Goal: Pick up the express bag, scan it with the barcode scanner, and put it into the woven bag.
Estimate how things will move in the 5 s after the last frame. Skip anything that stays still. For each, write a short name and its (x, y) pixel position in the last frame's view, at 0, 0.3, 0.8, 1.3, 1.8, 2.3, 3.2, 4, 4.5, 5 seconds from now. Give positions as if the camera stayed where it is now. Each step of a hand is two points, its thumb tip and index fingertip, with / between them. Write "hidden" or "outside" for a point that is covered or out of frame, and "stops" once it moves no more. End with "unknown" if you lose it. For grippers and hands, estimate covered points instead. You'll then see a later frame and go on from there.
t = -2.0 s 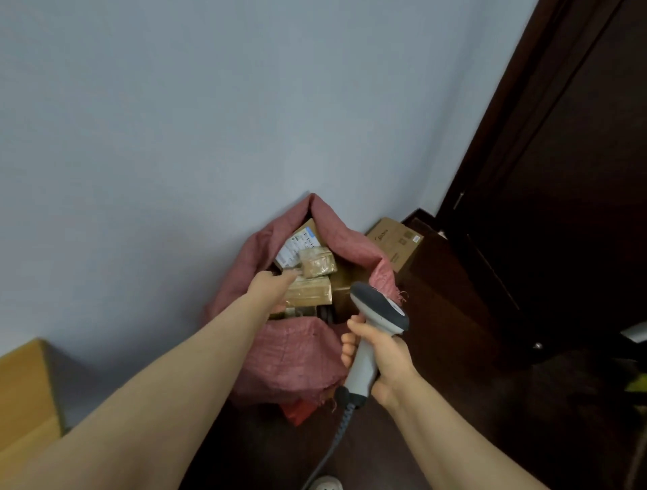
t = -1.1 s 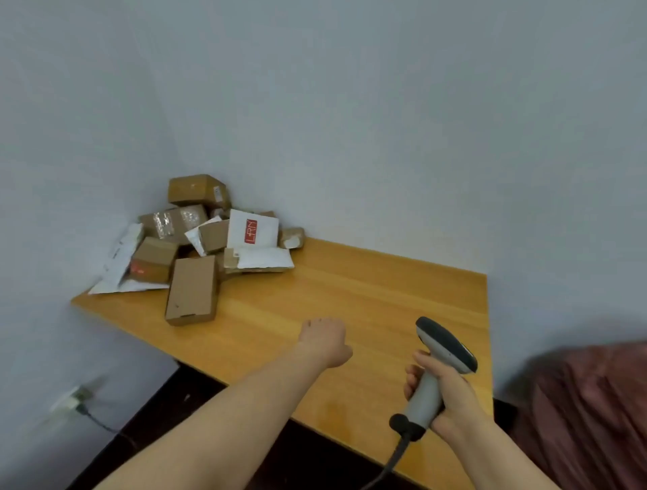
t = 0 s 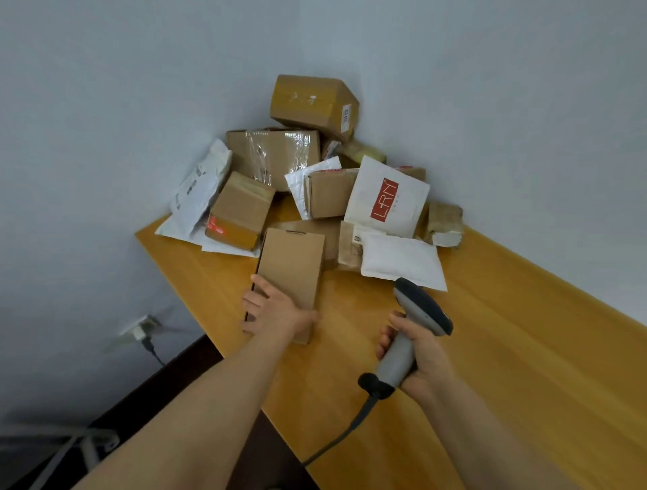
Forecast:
grey barcode scanner: (409, 335) (384, 317) (344, 312) (350, 353) (396, 427) (433, 432) outside hidden hidden hidden
plain brown cardboard box with shipping label: (288, 278) (286, 257) (289, 283) (308, 259) (351, 269) (374, 273) outside hidden outside outside
left hand: (323, 316)/(250, 275) (296, 274)/(288, 266) (243, 292)/(269, 258) (265, 303)/(275, 260) (318, 317)/(316, 270) (342, 317)/(341, 271) outside outside outside outside
right hand: (379, 323)/(383, 321) (356, 301)/(359, 302) (305, 301)/(328, 293) (311, 326)/(320, 338) (342, 405)/(361, 422) (378, 404)/(399, 425) outside unknown

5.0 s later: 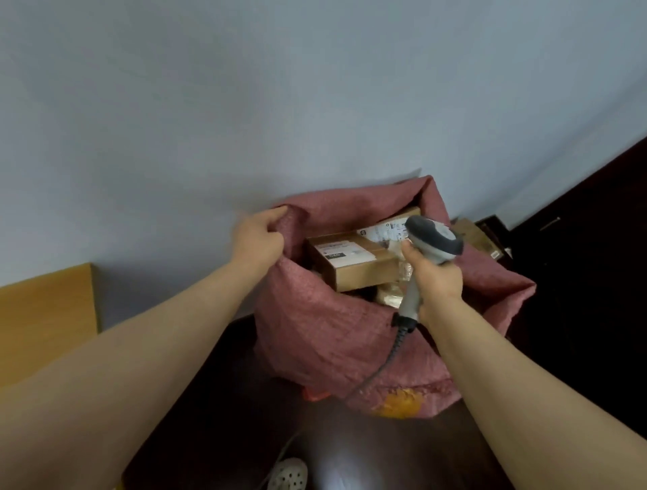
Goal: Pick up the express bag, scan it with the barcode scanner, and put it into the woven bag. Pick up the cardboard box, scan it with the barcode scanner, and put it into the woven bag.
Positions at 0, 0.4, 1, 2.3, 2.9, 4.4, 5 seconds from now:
grey barcode scanner: (425, 263) (401, 304) outside hidden hidden hidden hidden
pink woven bag: (374, 308) (372, 318) (380, 344) stops
left hand: (268, 240)/(279, 208) (286, 271)/(281, 229) outside unknown
right hand: (401, 238)/(414, 250) (370, 289)/(377, 294) outside unknown

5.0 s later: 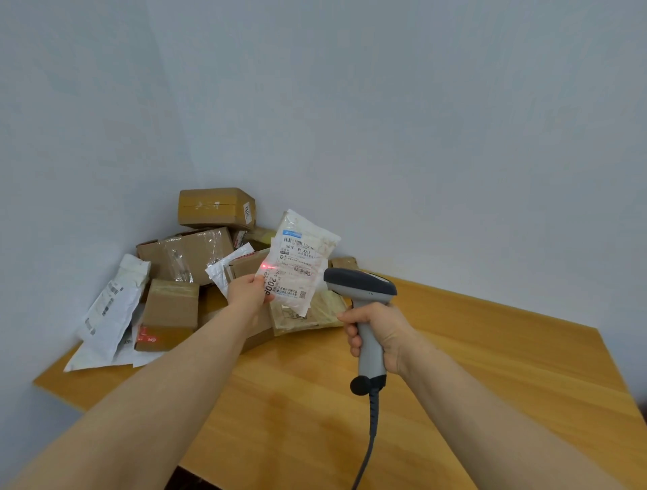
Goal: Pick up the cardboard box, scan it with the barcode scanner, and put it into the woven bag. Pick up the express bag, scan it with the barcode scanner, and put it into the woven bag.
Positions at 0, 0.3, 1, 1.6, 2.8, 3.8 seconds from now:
grey barcode scanner: (366, 317) (370, 322) (601, 462) outside outside outside
white express bag with blue-marked label: (297, 262) (305, 265) (543, 386) outside outside outside
left hand: (258, 276)/(263, 276) (265, 278)/(269, 278) (486, 390)/(493, 397) outside outside outside
right hand: (334, 323)/(348, 322) (338, 325)/(351, 326) (554, 430)/(571, 435) outside outside outside

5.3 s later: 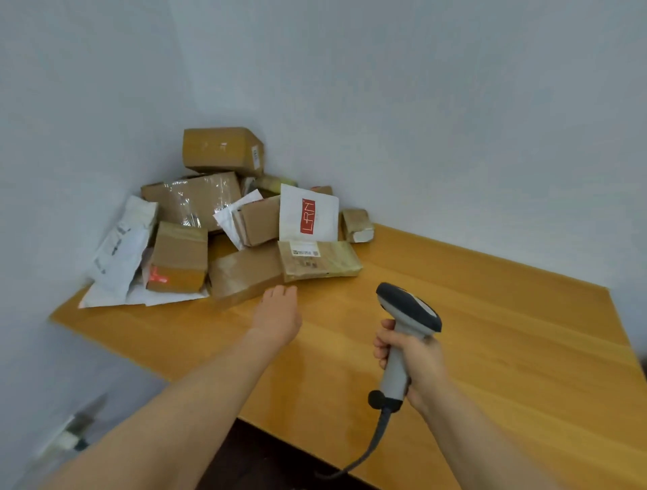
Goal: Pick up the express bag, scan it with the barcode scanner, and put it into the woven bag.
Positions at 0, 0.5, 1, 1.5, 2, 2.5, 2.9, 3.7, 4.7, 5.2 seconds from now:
grey barcode scanner: (403, 338) (389, 312) (416, 295) (415, 280) (366, 286) (367, 288) (370, 294) outside outside outside
flat cardboard box wrapped in yellowish tape: (318, 260) (320, 254) (344, 278) (349, 270) (304, 229) (307, 228) (318, 231) outside outside outside
left hand: (299, 310)/(292, 285) (301, 271)/(293, 271) (296, 286)/(310, 265) (308, 273)/(308, 272) (274, 243)/(261, 221) (278, 237)/(265, 215) (289, 237)/(279, 218) outside outside outside
right hand: (374, 338)/(380, 333) (365, 312)/(370, 308) (397, 270)/(400, 288) (385, 278)/(400, 276) (339, 293)/(348, 294) (341, 298)/(355, 299) (345, 302)/(358, 305) outside outside outside

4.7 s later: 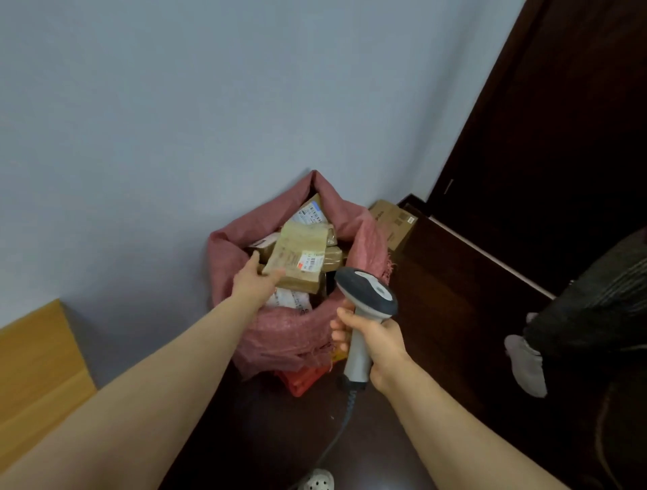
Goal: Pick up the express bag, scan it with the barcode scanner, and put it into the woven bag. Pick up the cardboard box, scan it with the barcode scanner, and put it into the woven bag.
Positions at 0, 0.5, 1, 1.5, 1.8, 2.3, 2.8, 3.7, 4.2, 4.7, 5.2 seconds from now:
grey barcode scanner: (364, 319) (362, 310) outside hidden hidden hidden hidden hidden hidden hidden hidden
left hand: (283, 268)/(259, 254) (304, 287)/(299, 259) (225, 457)/(214, 389) unknown
right hand: (334, 313)/(336, 314) (335, 304)/(337, 304) outside unknown

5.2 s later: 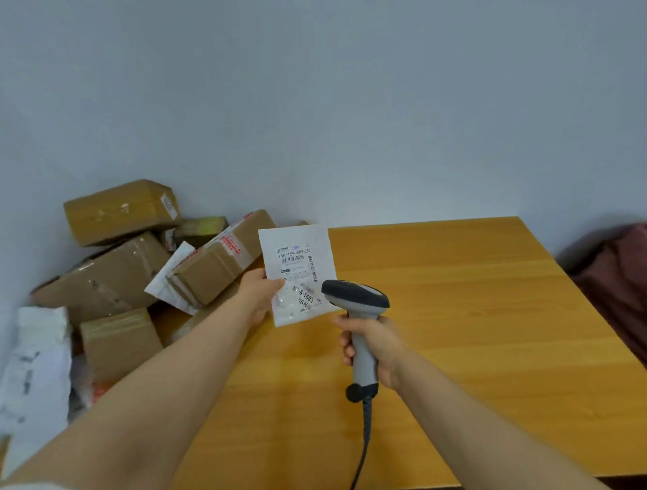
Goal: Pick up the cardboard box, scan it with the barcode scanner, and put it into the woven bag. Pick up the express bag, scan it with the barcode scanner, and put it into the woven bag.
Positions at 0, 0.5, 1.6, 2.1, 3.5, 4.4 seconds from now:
grey barcode scanner: (361, 328) (366, 325) (405, 357) (567, 379) outside outside
white express envelope with red logo: (299, 273) (291, 263) (332, 302) (500, 312) outside outside
left hand: (283, 287)/(284, 278) (279, 284)/(280, 270) (307, 323)/(304, 302) (450, 304)/(450, 302) outside outside/(610, 331)
right hand: (330, 323)/(337, 327) (333, 321)/(346, 326) (375, 348)/(376, 350) (531, 355)/(532, 358) outside outside

